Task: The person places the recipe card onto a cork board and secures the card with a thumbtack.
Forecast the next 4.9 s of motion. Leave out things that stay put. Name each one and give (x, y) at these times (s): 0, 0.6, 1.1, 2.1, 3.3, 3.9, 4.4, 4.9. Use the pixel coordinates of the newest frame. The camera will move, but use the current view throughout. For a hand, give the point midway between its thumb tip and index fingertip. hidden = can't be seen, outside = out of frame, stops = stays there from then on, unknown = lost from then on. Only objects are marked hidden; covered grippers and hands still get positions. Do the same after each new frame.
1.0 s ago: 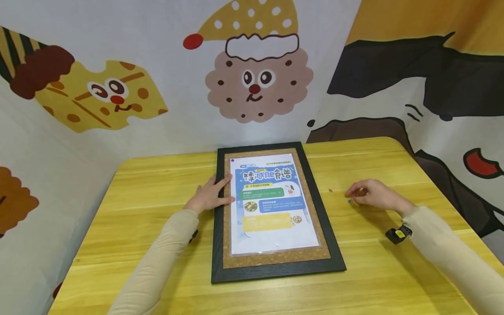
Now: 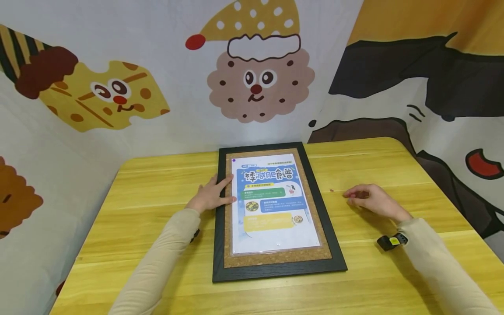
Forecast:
blue thumbtack: (347, 199) (341, 198) (332, 197) (303, 199) (264, 211) (251, 224) (242, 231) (235, 241)
right hand: (349, 199) (342, 197) (334, 196) (303, 202) (266, 214) (252, 226) (242, 235) (236, 246)

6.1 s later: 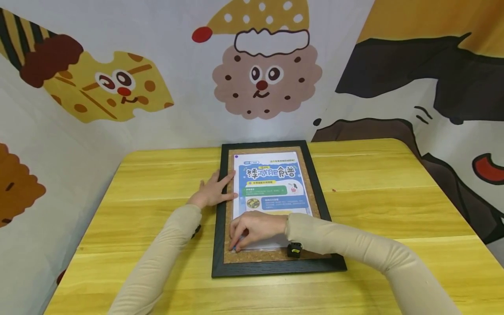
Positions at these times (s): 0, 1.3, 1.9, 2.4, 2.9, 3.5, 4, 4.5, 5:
right hand: (233, 252) (234, 251) (234, 249) (235, 249) (236, 250) (234, 247) (241, 238) (256, 226) (272, 218)

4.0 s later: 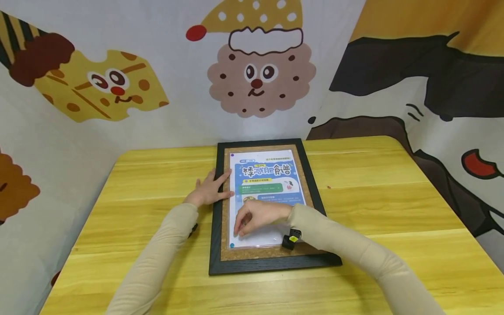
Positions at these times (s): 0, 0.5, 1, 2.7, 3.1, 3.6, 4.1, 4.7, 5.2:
right hand: (238, 236) (253, 224) (268, 215) (320, 184) (326, 183) (330, 186) stops

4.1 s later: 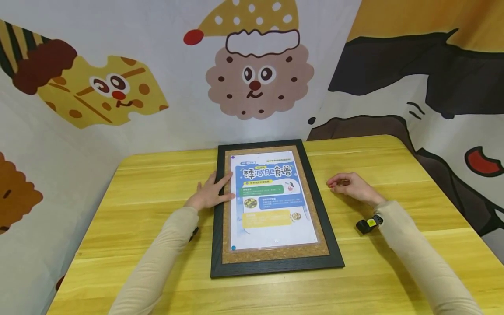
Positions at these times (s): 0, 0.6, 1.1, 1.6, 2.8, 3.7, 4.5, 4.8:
pink thumbtack: (331, 187) (330, 187) (329, 189) (326, 194) (317, 210) (314, 229) (315, 236) (316, 238)
right hand: (332, 187) (331, 187) (331, 190) (328, 196) (318, 212) (314, 234) (315, 241) (316, 242)

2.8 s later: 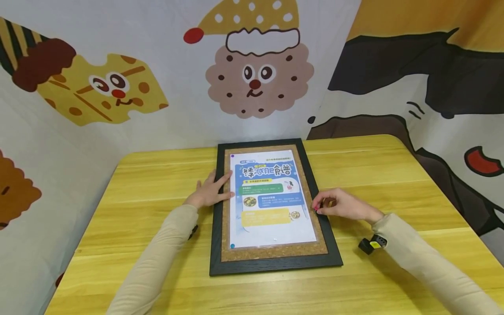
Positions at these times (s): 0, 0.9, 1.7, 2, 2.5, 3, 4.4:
pink thumbtack: (316, 209) (313, 227) (314, 235) stops
right hand: (317, 211) (313, 232) (314, 240) stops

